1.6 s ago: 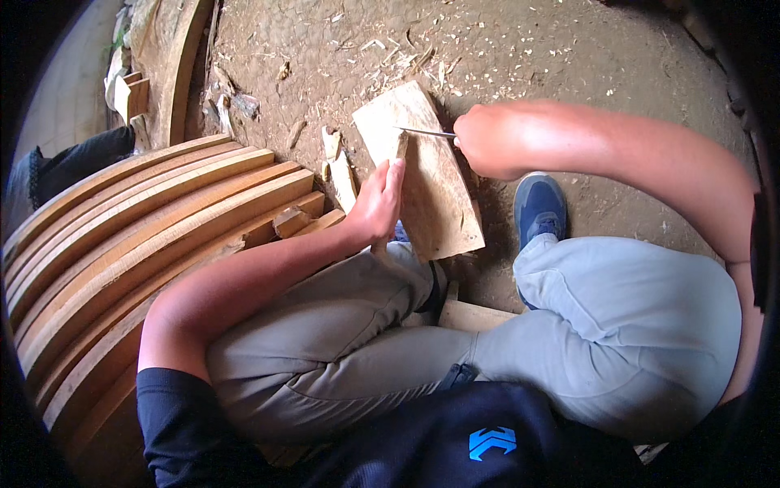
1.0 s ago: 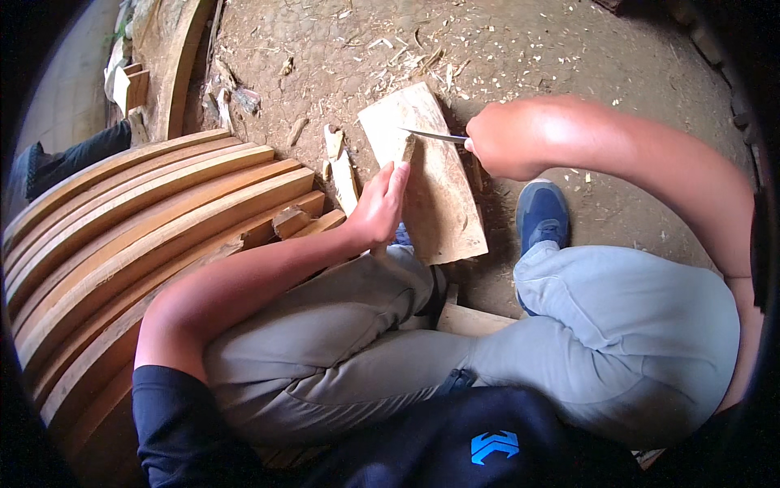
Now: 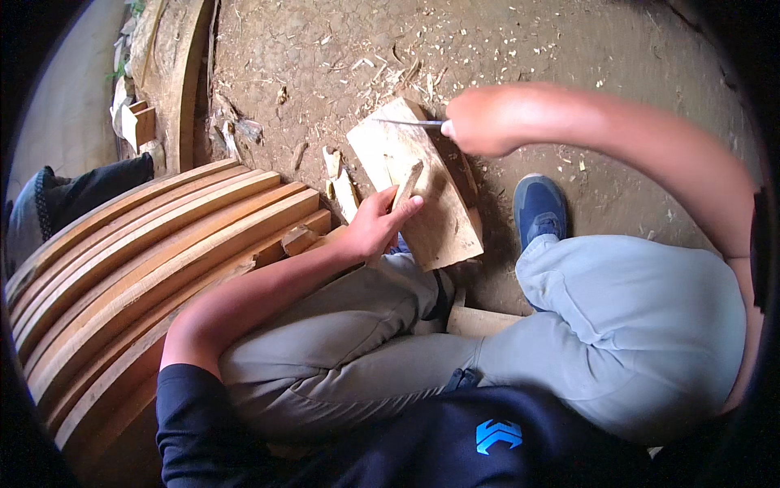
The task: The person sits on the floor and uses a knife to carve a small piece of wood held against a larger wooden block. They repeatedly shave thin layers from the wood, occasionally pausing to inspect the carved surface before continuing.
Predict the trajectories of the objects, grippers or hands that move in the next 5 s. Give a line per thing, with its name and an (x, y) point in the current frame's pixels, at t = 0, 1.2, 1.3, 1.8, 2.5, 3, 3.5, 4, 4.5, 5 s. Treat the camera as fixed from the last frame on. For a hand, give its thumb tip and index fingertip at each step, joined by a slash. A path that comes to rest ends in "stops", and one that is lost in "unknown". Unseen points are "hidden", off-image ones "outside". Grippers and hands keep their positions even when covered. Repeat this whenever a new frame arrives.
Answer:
carving knife: (420, 123) (425, 160) (425, 160) (425, 162) (419, 139) (428, 165) (422, 161) (424, 163) (420, 162) (416, 165)
small wooden stick: (400, 201) (384, 200) stops
left hand: (421, 199)/(414, 209) (385, 184)/(389, 209) (385, 184)/(389, 209) (391, 184)/(390, 209) (394, 186)/(391, 205) stops
right hand: (452, 132)/(479, 135) (490, 191)/(485, 183) (491, 193)/(487, 184) (472, 174)/(494, 169) (461, 165)/(481, 155) (479, 182)/(494, 176) (485, 173)/(489, 174) (489, 167)/(502, 167) (497, 164)/(505, 163) (485, 187)/(488, 185)

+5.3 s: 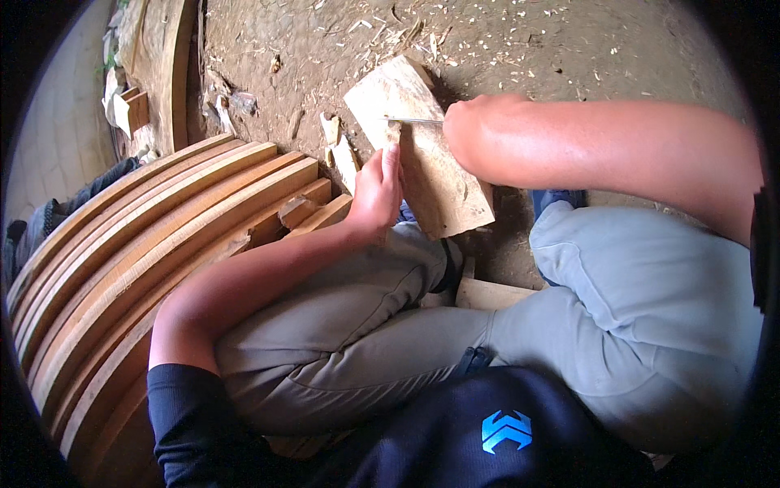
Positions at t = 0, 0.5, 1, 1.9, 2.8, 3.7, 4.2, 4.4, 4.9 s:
carving knife: (423, 122) (446, 93) (458, 115) (441, 138) (422, 135) (432, 142) (438, 139) (440, 140) (428, 147)
small wooden stick: (389, 168) (383, 164) (392, 194) (392, 186) (390, 188) (397, 182) stops
left hand: (392, 145)/(396, 174) (408, 164)/(386, 165) (405, 172)/(394, 202) (403, 184)/(397, 206) stops
right hand: (487, 147)/(488, 140) (483, 111)/(500, 110) (506, 124)/(519, 121) (490, 149)/(496, 143) (499, 157)/(491, 146) (518, 174)/(505, 160) (518, 185)/(502, 167) (524, 189)/(506, 167) (482, 174)/(487, 171)

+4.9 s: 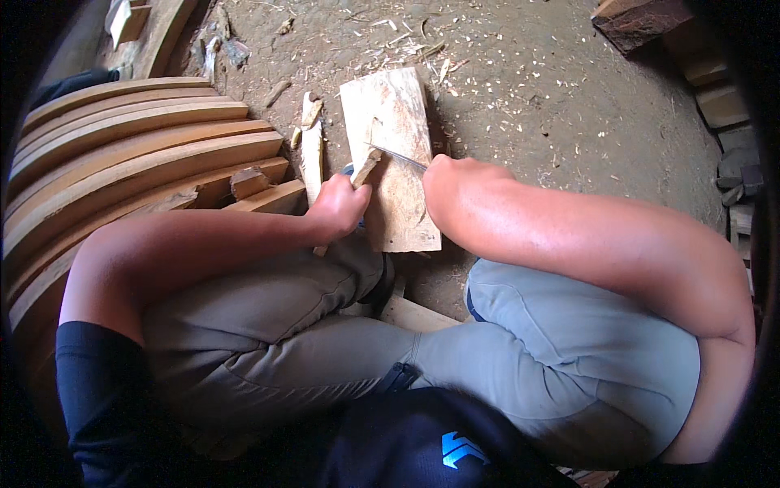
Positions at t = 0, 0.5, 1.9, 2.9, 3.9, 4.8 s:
carving knife: (407, 160) (418, 156) (419, 137) (419, 121) (412, 126) (446, 137)
small wooden stick: (355, 185) (359, 184) (368, 184) (353, 148) (367, 138) (404, 152)
left hand: (364, 189)/(348, 201) (368, 189)/(354, 203) (372, 187)/(357, 195) (365, 130)/(352, 153) (374, 127)/(362, 145) (408, 152)/(398, 157)
right hand: (451, 201)/(454, 200) (478, 200)/(473, 193) (447, 150)/(475, 161) (450, 132)/(476, 151) (456, 184)/(459, 167) (475, 162)/(496, 176)

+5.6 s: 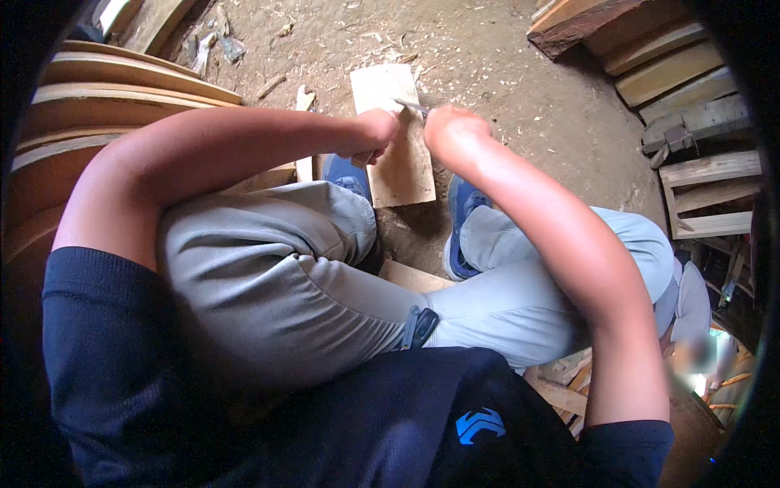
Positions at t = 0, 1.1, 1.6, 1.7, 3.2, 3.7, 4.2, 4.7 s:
small wooden stick: (385, 127) (388, 125) (391, 122) (387, 123) (381, 125) (382, 125) (382, 112) (360, 122)
left hand: (401, 107)/(388, 141) (409, 118)/(385, 139) (408, 116)/(385, 138) (406, 116)/(383, 137) (388, 127)/(368, 128) (382, 137)/(374, 131) (392, 118)/(368, 126) (372, 125)/(354, 123)
right hand: (441, 141)/(442, 131) (459, 152)/(452, 144) (454, 147)/(450, 141) (458, 141)/(454, 141) (458, 144)/(454, 140) (448, 156)/(448, 145) (433, 151)/(434, 134) (456, 136)/(458, 139)

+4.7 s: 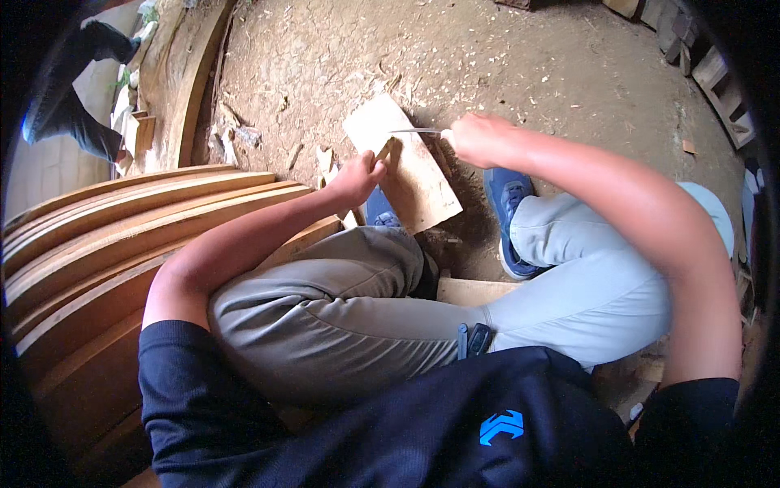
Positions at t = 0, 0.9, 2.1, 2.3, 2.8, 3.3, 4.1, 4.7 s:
carving knife: (422, 129) (422, 133) (409, 134) (417, 137) (419, 145) (414, 145) (426, 144) (423, 141)
small wooden stick: (373, 162) (387, 162) (385, 160) (382, 164) (383, 163) (379, 161) (382, 173) (393, 168)
left hand: (383, 161)/(370, 164) (392, 169)/(381, 171) (391, 169)/(380, 170) (390, 171)/(379, 170) (391, 170)/(380, 170) (391, 169)/(379, 171) (400, 163)/(385, 190) (403, 167)/(389, 183)
right hand: (457, 141)/(464, 142) (447, 143)/(467, 157) (437, 155)/(442, 159) (452, 156)/(457, 163) (448, 159)/(462, 169) (446, 165)/(453, 169) (449, 151)/(467, 157) (444, 140)/(477, 143)

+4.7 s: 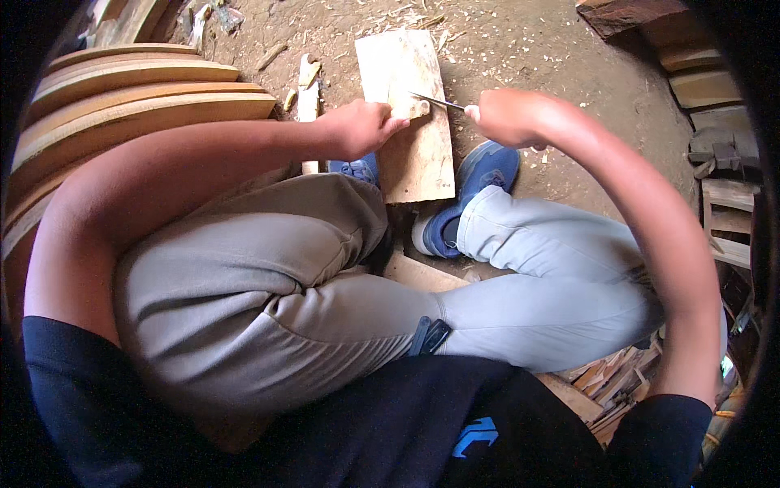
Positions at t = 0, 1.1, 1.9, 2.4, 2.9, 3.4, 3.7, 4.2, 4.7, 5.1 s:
carving knife: (445, 104) (455, 116) (454, 112) (460, 120) (449, 114) (461, 105) (447, 116) (439, 104) (452, 118) (448, 110)
right hand: (472, 116)/(503, 137) (479, 127)/(504, 145) (483, 121)/(512, 148) (479, 137)/(508, 156) (503, 150)/(498, 154) (487, 137)/(499, 150) (464, 132)/(486, 149) (478, 142)/(483, 149) (475, 133)/(500, 155) (490, 149)/(487, 148)

